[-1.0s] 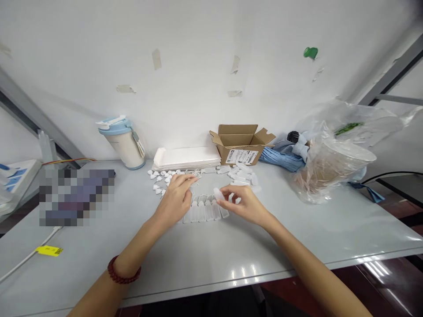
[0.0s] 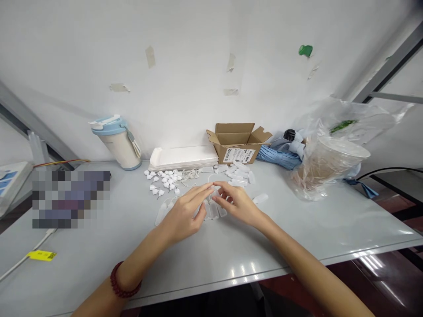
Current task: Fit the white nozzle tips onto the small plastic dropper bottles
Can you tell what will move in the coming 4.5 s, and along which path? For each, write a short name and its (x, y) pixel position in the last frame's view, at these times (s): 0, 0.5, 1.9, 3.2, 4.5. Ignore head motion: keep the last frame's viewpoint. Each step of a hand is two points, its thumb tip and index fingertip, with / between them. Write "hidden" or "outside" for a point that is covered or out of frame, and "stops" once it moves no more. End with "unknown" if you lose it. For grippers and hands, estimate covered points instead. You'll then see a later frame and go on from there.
small translucent dropper bottle: (215, 192) (215, 189) (230, 207) stops
small translucent dropper bottle: (260, 199) (260, 199) hidden (257, 196) (219, 190)
white nozzle tip with tethered cap: (212, 185) (216, 183) hidden (223, 196) (223, 196)
white nozzle tip with tethered cap: hidden hidden hidden (184, 180) (211, 183)
left hand: (203, 203)/(219, 189) (206, 206)/(221, 193) (230, 213)/(229, 203) (176, 184)/(185, 183) (211, 184)/(211, 178)
right hand: (215, 197)/(209, 185) (217, 192)/(214, 185) (231, 201)/(233, 210) (262, 201)/(257, 193) (217, 195)/(218, 193)

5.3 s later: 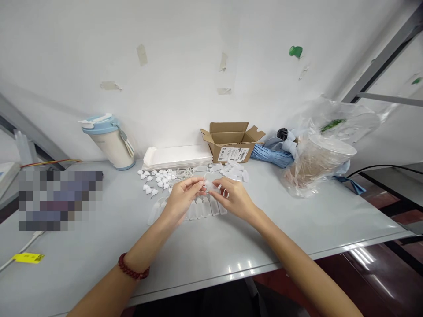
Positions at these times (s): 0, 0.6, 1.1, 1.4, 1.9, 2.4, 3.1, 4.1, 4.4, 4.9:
small translucent dropper bottle: (210, 187) (211, 188) (217, 189) (223, 194) (228, 201) stops
small translucent dropper bottle: hidden hidden hidden hidden hidden hidden (228, 182) (218, 182) (209, 185) (211, 184)
white nozzle tip with tethered cap: (204, 182) (206, 182) (217, 183) (223, 184) (226, 189) (227, 191) (224, 193) stops
white nozzle tip with tethered cap: hidden hidden hidden hidden hidden hidden (170, 179) (196, 176) (202, 179) (207, 178)
left hand: (206, 181)/(206, 180) (208, 184)/(211, 183) (219, 201)/(223, 186) (227, 201)/(228, 186) (231, 211)/(230, 196) (230, 211)/(228, 197) (162, 182)/(173, 183) (188, 181)/(198, 178) (196, 185)/(207, 181) (202, 189)/(212, 180)
right hand: (210, 192)/(212, 190) (209, 194)/(206, 182) (214, 190)/(214, 189) (221, 188)/(222, 192) (234, 194)/(232, 203) (233, 195)/(230, 204) (232, 184)/(228, 181) (219, 186)/(216, 180) (211, 191)/(208, 184) (212, 189)/(208, 179)

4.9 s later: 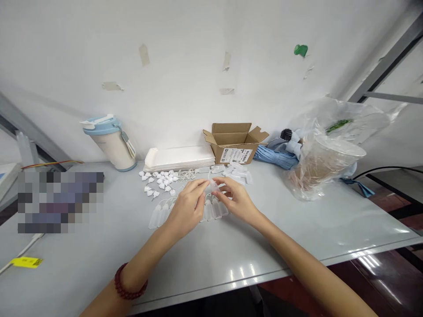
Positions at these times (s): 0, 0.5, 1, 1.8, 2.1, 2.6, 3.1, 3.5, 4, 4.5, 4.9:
small translucent dropper bottle: (214, 187) (212, 188) (198, 216) (146, 255) (143, 255) stops
small translucent dropper bottle: hidden hidden hidden hidden hidden hidden hidden (237, 179) (236, 181) (210, 190) (201, 199)
white nozzle tip with tethered cap: (210, 180) (213, 181) (200, 200) (153, 232) (150, 236) stops
white nozzle tip with tethered cap: hidden hidden hidden hidden hidden hidden hidden hidden (167, 175) (186, 185) (195, 195)
left hand: (204, 192)/(215, 182) (213, 197)/(214, 182) (203, 220)/(204, 198) (149, 262)/(157, 236) (153, 252)/(158, 227) (166, 179)/(175, 184) (162, 187)/(174, 187) (161, 185)/(174, 181) (167, 175)/(171, 176) (188, 187)/(188, 189) (196, 195)/(196, 199)
right hand: (215, 192)/(211, 181) (214, 190)/(212, 182) (201, 209)/(200, 203) (189, 245)/(185, 241) (205, 208)/(205, 211) (234, 175)/(229, 175) (236, 177)/(231, 175) (240, 182)/(236, 179) (237, 183)/(235, 179) (212, 195)/(210, 189) (206, 205)/(204, 197)

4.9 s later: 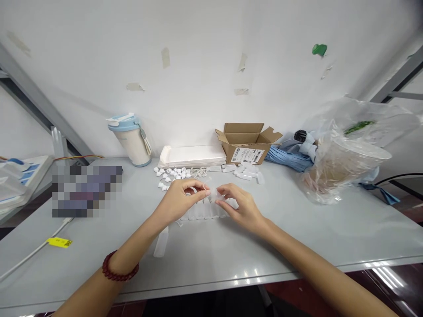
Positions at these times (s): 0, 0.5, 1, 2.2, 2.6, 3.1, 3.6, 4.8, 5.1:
small translucent dropper bottle: (215, 195) (214, 195) (215, 198) (177, 257) (171, 248) stops
white nozzle tip with tethered cap: (209, 190) (209, 191) (211, 194) (180, 239) (175, 231) stops
left hand: (210, 191)/(209, 194) (211, 193)/(211, 194) (211, 197)/(212, 199) (174, 266)/(182, 238) (167, 258)/(176, 233) (174, 238)/(180, 216) (190, 174)/(197, 176) (190, 178)/(195, 181) (188, 181)/(189, 183)
right hand: (218, 201)/(216, 193) (218, 202)/(216, 193) (215, 203)/(210, 193) (201, 281)/(179, 246) (205, 279)/(179, 247) (204, 258)/(188, 239) (239, 178)/(235, 179) stops

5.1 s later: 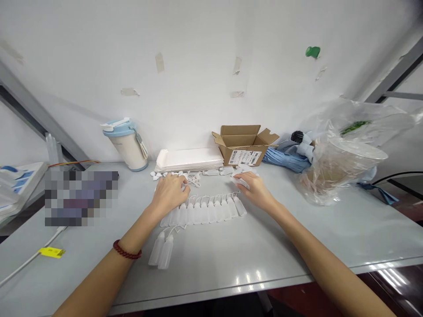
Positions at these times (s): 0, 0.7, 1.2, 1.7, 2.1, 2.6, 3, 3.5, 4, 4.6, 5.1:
small translucent dropper bottle: (240, 181) (239, 183) (228, 187) (221, 193) (219, 195) (220, 197) (220, 196) (221, 198) (219, 198) (218, 193) (220, 192)
white nozzle tip with tethered cap: hidden (193, 184) (200, 177) (212, 191) (213, 192) (214, 191) (214, 192) (213, 194) (214, 192) (217, 186) (219, 187)
left hand: (186, 185)/(187, 187) (192, 187)/(193, 192) (198, 182)/(200, 181) (211, 191)/(214, 195) (212, 193)/(215, 195) (215, 193)/(216, 197) (213, 194)/(214, 197) (217, 196)/(217, 195) (213, 193)/(218, 193) (210, 194)/(219, 186) (212, 196)/(220, 194)
right hand: (237, 184)/(232, 179) (235, 185)/(230, 180) (229, 189)/(223, 183) (224, 197)/(217, 190) (223, 200)/(216, 193) (221, 201)/(216, 194) (221, 200)/(217, 192) (221, 202)/(215, 194) (221, 201)/(214, 187) (219, 200)/(220, 190) (221, 197)/(221, 188)

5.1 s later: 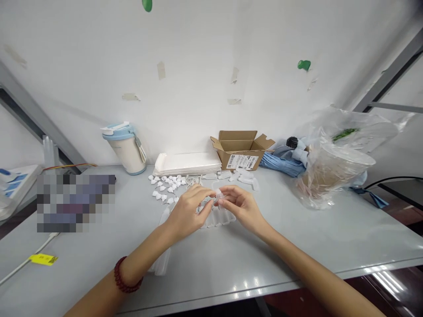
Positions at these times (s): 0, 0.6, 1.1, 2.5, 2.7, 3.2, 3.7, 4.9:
small translucent dropper bottle: (218, 195) (215, 202) (186, 253) (175, 256) (172, 259) stops
small translucent dropper bottle: hidden hidden hidden hidden hidden hidden (227, 181) (220, 187)
white nozzle tip with tethered cap: (217, 191) (218, 195) (189, 236) (181, 238) (180, 239) (176, 241) stops
white nozzle tip with tethered cap: hidden hidden hidden hidden hidden hidden (192, 181) (204, 185)
left hand: (210, 200)/(219, 198) (222, 215)/(222, 203) (187, 265)/(189, 238) (167, 273)/(183, 249) (183, 248)/(192, 231) (196, 184)/(204, 183) (190, 182)/(199, 176) (204, 189)/(205, 186)
right hand: (220, 200)/(219, 192) (216, 204)/(223, 200) (196, 267)/(192, 247) (192, 272)/(182, 253) (201, 233)/(194, 232) (230, 183)/(224, 175) (226, 184)/(223, 176) (224, 191)/(224, 185)

